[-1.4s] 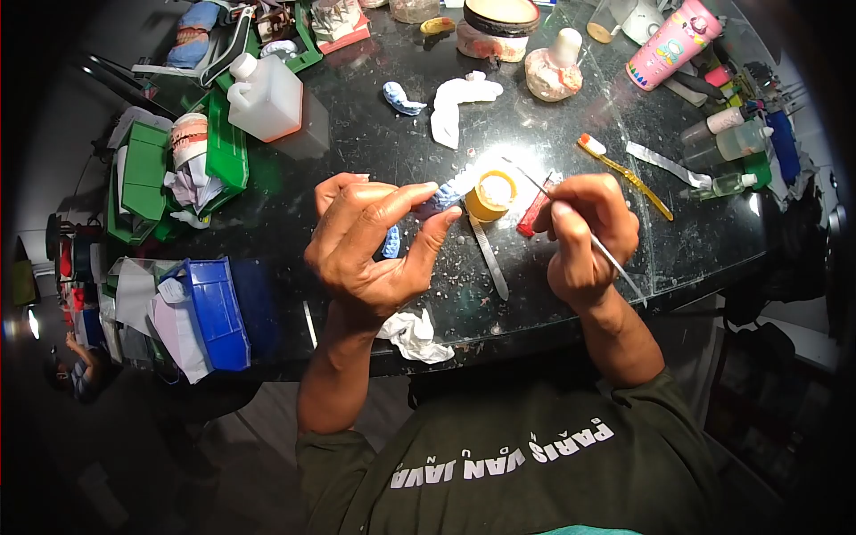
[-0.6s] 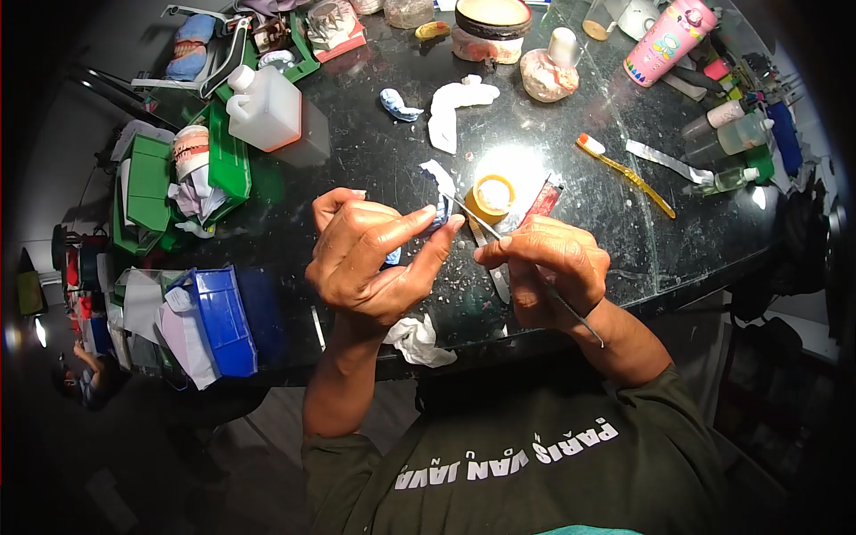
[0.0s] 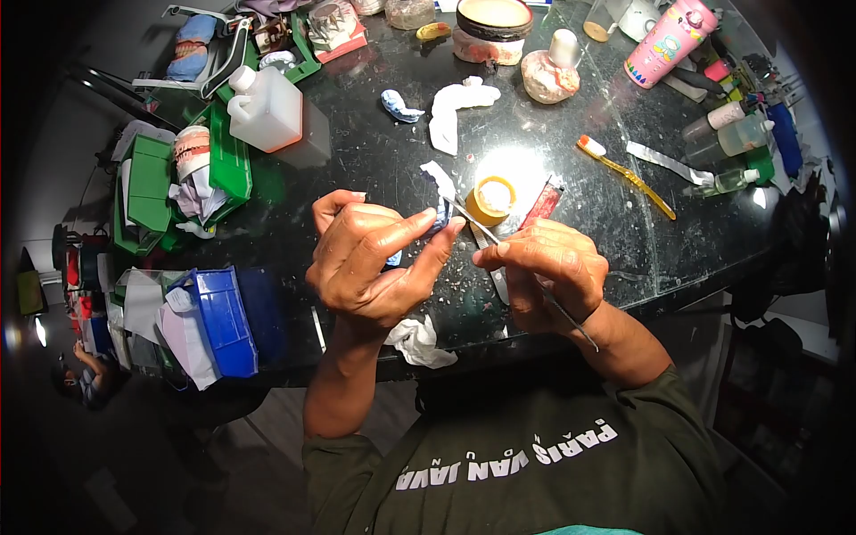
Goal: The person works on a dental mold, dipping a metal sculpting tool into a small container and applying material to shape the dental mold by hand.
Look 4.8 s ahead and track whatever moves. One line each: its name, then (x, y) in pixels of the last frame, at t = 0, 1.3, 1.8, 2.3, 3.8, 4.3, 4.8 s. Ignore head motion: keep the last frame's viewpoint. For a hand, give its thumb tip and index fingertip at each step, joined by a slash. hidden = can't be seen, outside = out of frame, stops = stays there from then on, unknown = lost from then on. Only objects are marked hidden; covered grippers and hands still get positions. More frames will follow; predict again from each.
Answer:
blue and white dental arch mold: (443, 191) (450, 194) (442, 202) (451, 207) (438, 200) (444, 202) (447, 203)
metal sculpting tool: (527, 272) (545, 268) (501, 244) (519, 243) (581, 253) (534, 257) (536, 256)
left hand: (447, 228)/(426, 217) (445, 224)/(433, 213) (443, 227)/(439, 209) (444, 225)/(440, 202) (436, 214)/(422, 192) (441, 218)/(429, 194) (443, 221)/(433, 194)
right hand: (516, 245)/(507, 242) (521, 250)/(519, 233) (472, 245)/(465, 216) (482, 238)/(480, 220) (549, 224)/(539, 209) (506, 242)/(501, 234) (507, 241)/(502, 231)

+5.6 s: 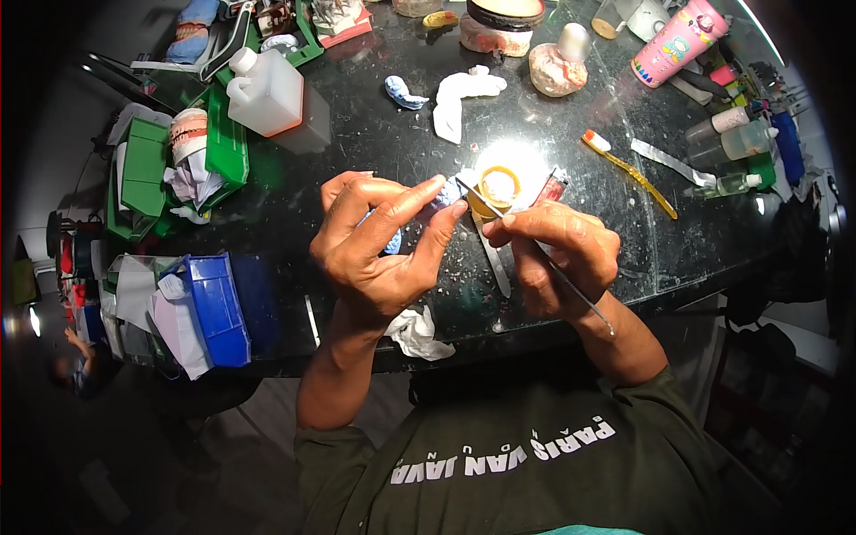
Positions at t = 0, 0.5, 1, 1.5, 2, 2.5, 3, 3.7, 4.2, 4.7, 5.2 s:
metal sculpting tool: (538, 249) (551, 249) (579, 218) (580, 218) (553, 254) (543, 252) (589, 227) (577, 214) (574, 244) (549, 248) (547, 247)
right hand: (509, 233)/(507, 224) (530, 228)/(524, 221) (555, 191)/(542, 201) (554, 190)/(540, 201) (535, 235)/(524, 225) (521, 232)/(513, 223) (562, 196)/(551, 199) (552, 188)/(536, 198) (552, 221)/(540, 215) (527, 232)/(515, 220) (527, 230)/(515, 220)

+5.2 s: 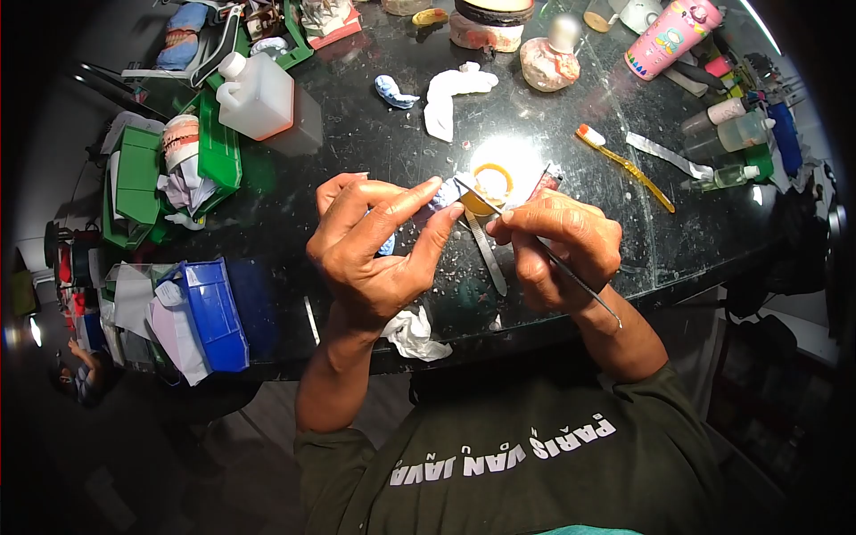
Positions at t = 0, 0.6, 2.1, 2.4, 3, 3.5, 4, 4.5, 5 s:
blue and white dental arch mold: (449, 191) (445, 189) (450, 193) (451, 193) (453, 193) (462, 194) (449, 194) (403, 165) (359, 151)
metal sculpting tool: (540, 245) (582, 203) (541, 245) (541, 245) (543, 247) (564, 197) (521, 227) (532, 266) (436, 336)
left hand: (447, 211)/(436, 185) (438, 207)/(429, 180) (448, 211)/(441, 185) (447, 213)/(441, 186) (449, 215)/(441, 185) (453, 216)/(447, 183) (449, 208)/(440, 180) (401, 179)/(383, 158) (368, 167)/(340, 151)
right hand: (520, 229)/(507, 219) (553, 176)/(535, 192) (519, 230)/(507, 219) (520, 229)/(507, 218) (521, 231)/(508, 218) (526, 197)/(524, 177) (477, 221)/(477, 201) (473, 243)/(488, 241) (422, 343)/(413, 335)

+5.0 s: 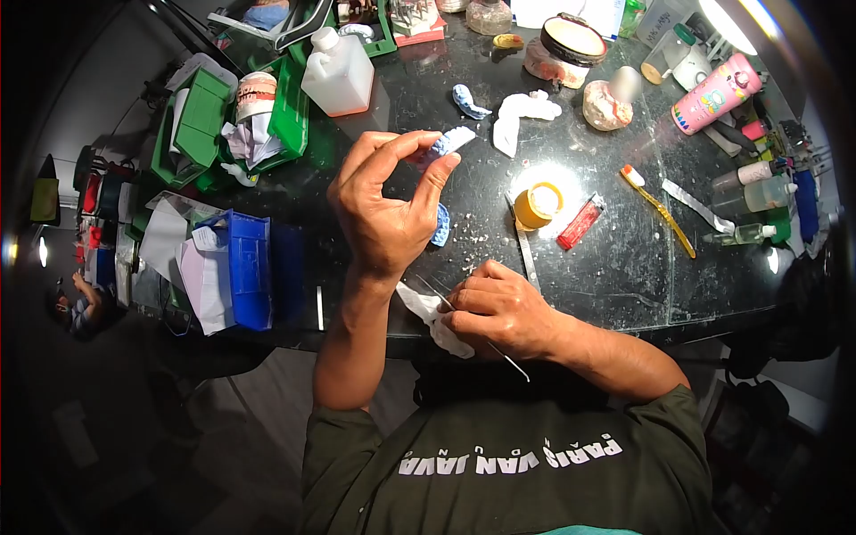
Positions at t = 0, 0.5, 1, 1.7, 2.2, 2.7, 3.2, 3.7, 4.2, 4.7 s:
blue and white dental arch mold: (449, 142) (453, 143) (506, 187) (500, 182) (504, 179) (493, 173) (447, 280) (469, 281) (504, 218) (516, 222)
metal sculpting tool: (472, 328) (498, 307) (592, 242) (571, 254) (580, 291) (618, 225) (574, 304) (574, 296) (570, 268) (577, 284)
crumpled white tissue: (439, 321) (459, 307) (531, 237) (524, 246) (487, 260) stops
left hand: (453, 158)/(434, 138) (453, 159)/(438, 136) (497, 204)/(497, 176) (496, 195)/(493, 172) (493, 191)/(487, 165) (488, 184)/(481, 162) (437, 286)/(441, 263) (456, 289)/(464, 266) (494, 236)/(492, 208) (507, 243)/(504, 213)
right hand: (457, 333)/(452, 323) (475, 303)/(483, 302) (549, 227)/(564, 233) (541, 241)/(547, 245) (553, 266)/(554, 242) (586, 202)/(581, 211) (531, 281)/(532, 270) (549, 301)/(544, 282) (548, 252)/(558, 236) (545, 251)/(567, 257)

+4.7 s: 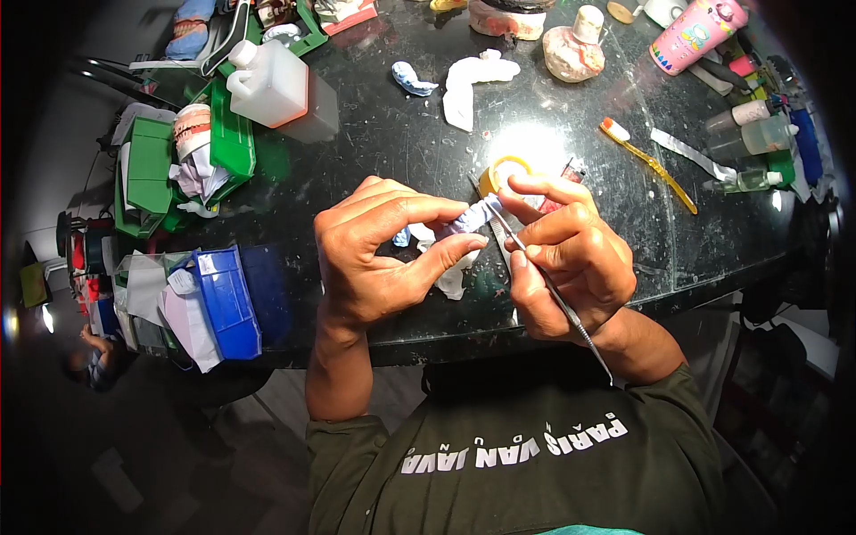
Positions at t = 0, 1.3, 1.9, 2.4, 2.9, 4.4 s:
blue and white dental arch mold: (472, 217) (477, 217) (481, 217) (474, 180) (497, 201) (476, 196)
metal sculpting tool: (551, 286) (545, 293) (526, 306) (583, 243) (572, 231) (594, 200)
left hand: (466, 241)/(454, 211) (472, 242)/(462, 211) (471, 243)/(462, 212) (459, 226)/(465, 215) (471, 246)/(489, 235) (457, 226)/(449, 175)
right hand: (509, 249)/(535, 256) (507, 253)/(530, 262) (499, 265)/(514, 272) (536, 195)/(530, 180) (510, 204)/(516, 185) (551, 169)/(550, 150)

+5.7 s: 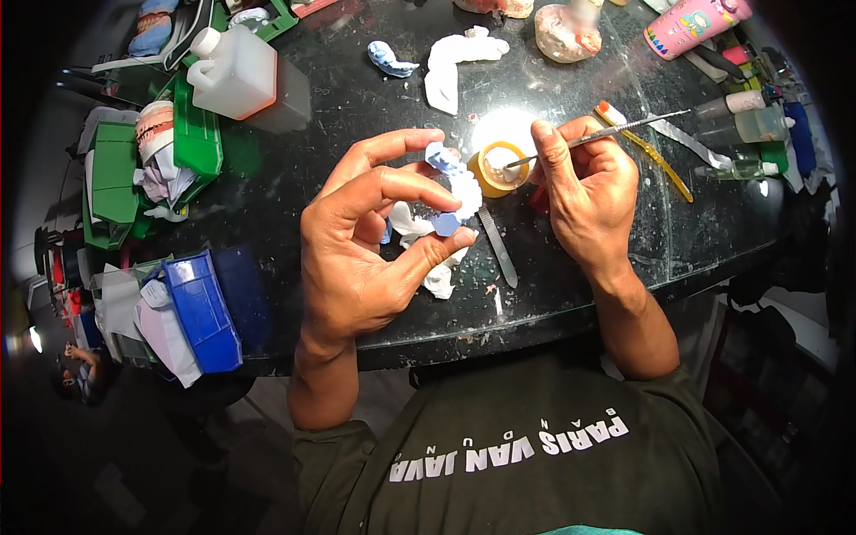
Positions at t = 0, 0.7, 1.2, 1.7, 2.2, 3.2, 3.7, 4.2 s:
metal sculpting tool: (597, 135) (601, 135) (597, 137) (624, 157) (611, 190) (600, 212) (622, 160) (600, 141)
left hand: (468, 237)/(452, 202) (452, 231)/(435, 151) (456, 235)/(439, 155) (457, 222)/(429, 141) (462, 223)/(438, 148) (461, 225)/(436, 149) (457, 249)/(443, 156) (445, 241)/(441, 155)
right hand: (531, 127)/(538, 153) (545, 121)/(549, 161) (537, 123)/(540, 159) (591, 132)/(571, 155) (564, 182)/(544, 183) (531, 199)/(530, 196) (564, 137)/(557, 158) (534, 129)/(536, 155)

